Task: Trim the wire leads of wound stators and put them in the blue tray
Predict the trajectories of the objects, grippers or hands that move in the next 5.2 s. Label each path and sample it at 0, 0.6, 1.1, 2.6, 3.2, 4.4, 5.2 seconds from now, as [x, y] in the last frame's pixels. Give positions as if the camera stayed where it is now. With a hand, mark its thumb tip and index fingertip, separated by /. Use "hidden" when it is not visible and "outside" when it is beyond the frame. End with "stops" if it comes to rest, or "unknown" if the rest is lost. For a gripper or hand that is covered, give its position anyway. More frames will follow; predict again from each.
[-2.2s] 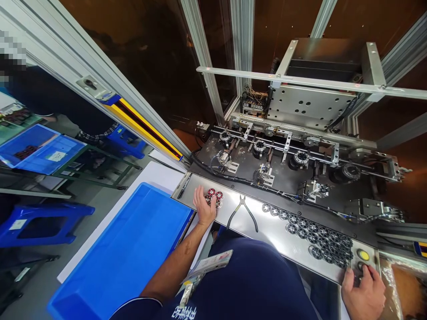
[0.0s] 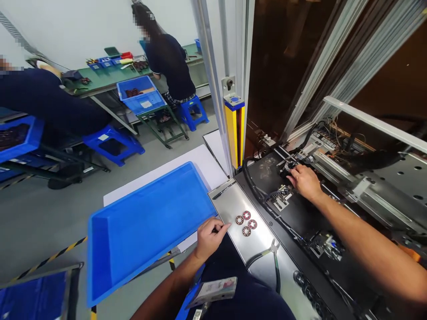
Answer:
left hand: [227, 221]/[223, 229] [261, 191]/[257, 192] [285, 179]/[292, 170] [321, 219]/[331, 206] [310, 216]/[330, 207] [367, 269]/[389, 261] [379, 282]/[391, 271]
right hand: [285, 175]/[290, 173] [287, 172]/[292, 173] [296, 162]/[298, 164] [330, 197]/[334, 201] [341, 210]/[346, 212] [380, 238]/[385, 239] outside

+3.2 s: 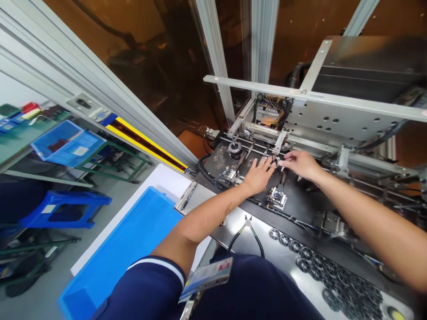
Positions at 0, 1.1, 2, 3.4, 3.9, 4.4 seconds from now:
left hand: [264, 180]/[275, 165] [312, 199]/[325, 185] [320, 204]/[327, 192] [362, 224]/[388, 213] stops
right hand: [280, 164]/[286, 163] [321, 169]/[326, 169] [371, 200]/[380, 207] unknown

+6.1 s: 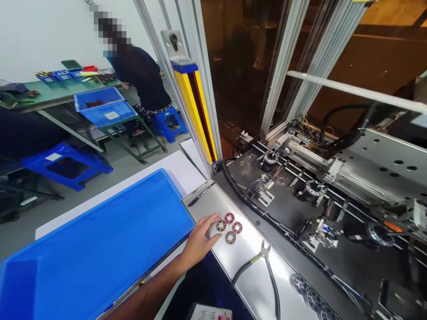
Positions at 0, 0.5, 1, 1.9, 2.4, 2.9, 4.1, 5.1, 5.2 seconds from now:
copper-wound stator: [221, 226] [205, 225] outside outside outside outside outside outside outside
left hand: [218, 233]/[219, 215] [210, 232]/[196, 211] outside outside outside outside outside outside outside

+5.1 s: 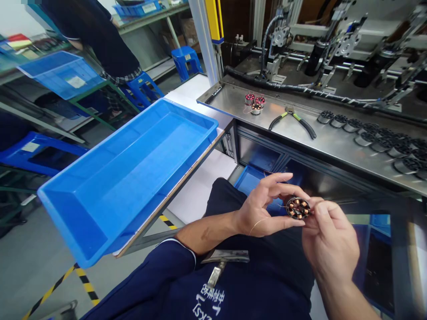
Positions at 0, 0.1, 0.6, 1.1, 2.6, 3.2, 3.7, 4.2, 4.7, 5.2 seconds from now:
copper-wound stator: [298, 209] [297, 206] [297, 208] [299, 209] [312, 218] [318, 215] [319, 212] [318, 213] stops
left hand: [305, 233]/[292, 177] [305, 232]/[289, 174] [305, 234]/[291, 173] [306, 234]/[293, 171] [317, 241]/[312, 186] [334, 246]/[301, 177] [319, 213]/[318, 202] [314, 228]/[306, 206] [319, 221]/[320, 214] [329, 245]/[317, 192]
right hand: [320, 203]/[314, 212] [316, 210]/[314, 210] [311, 218]/[314, 220] [317, 228]/[320, 224] [319, 228]/[317, 237] [333, 222]/[328, 227] [330, 216]/[330, 221] [332, 215]/[330, 222] [330, 225]/[327, 234] [328, 208]/[319, 217]

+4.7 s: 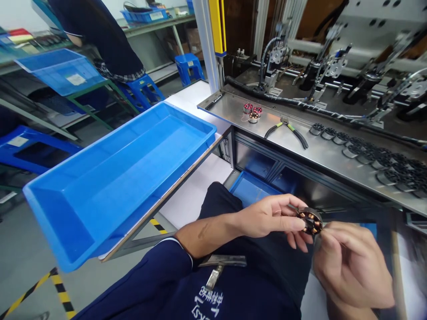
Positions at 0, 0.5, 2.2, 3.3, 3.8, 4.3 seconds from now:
copper-wound stator: [310, 221] [308, 222] [311, 224] [298, 216] [307, 210] [310, 208]
left hand: [306, 225]/[309, 219] [316, 249]/[306, 198] [312, 227]/[316, 216] [288, 215]/[291, 192] [308, 227]/[296, 194] [317, 228]/[313, 201]
right hand: [317, 231]/[315, 239] [316, 215]/[308, 223] [320, 238]/[319, 228] unknown

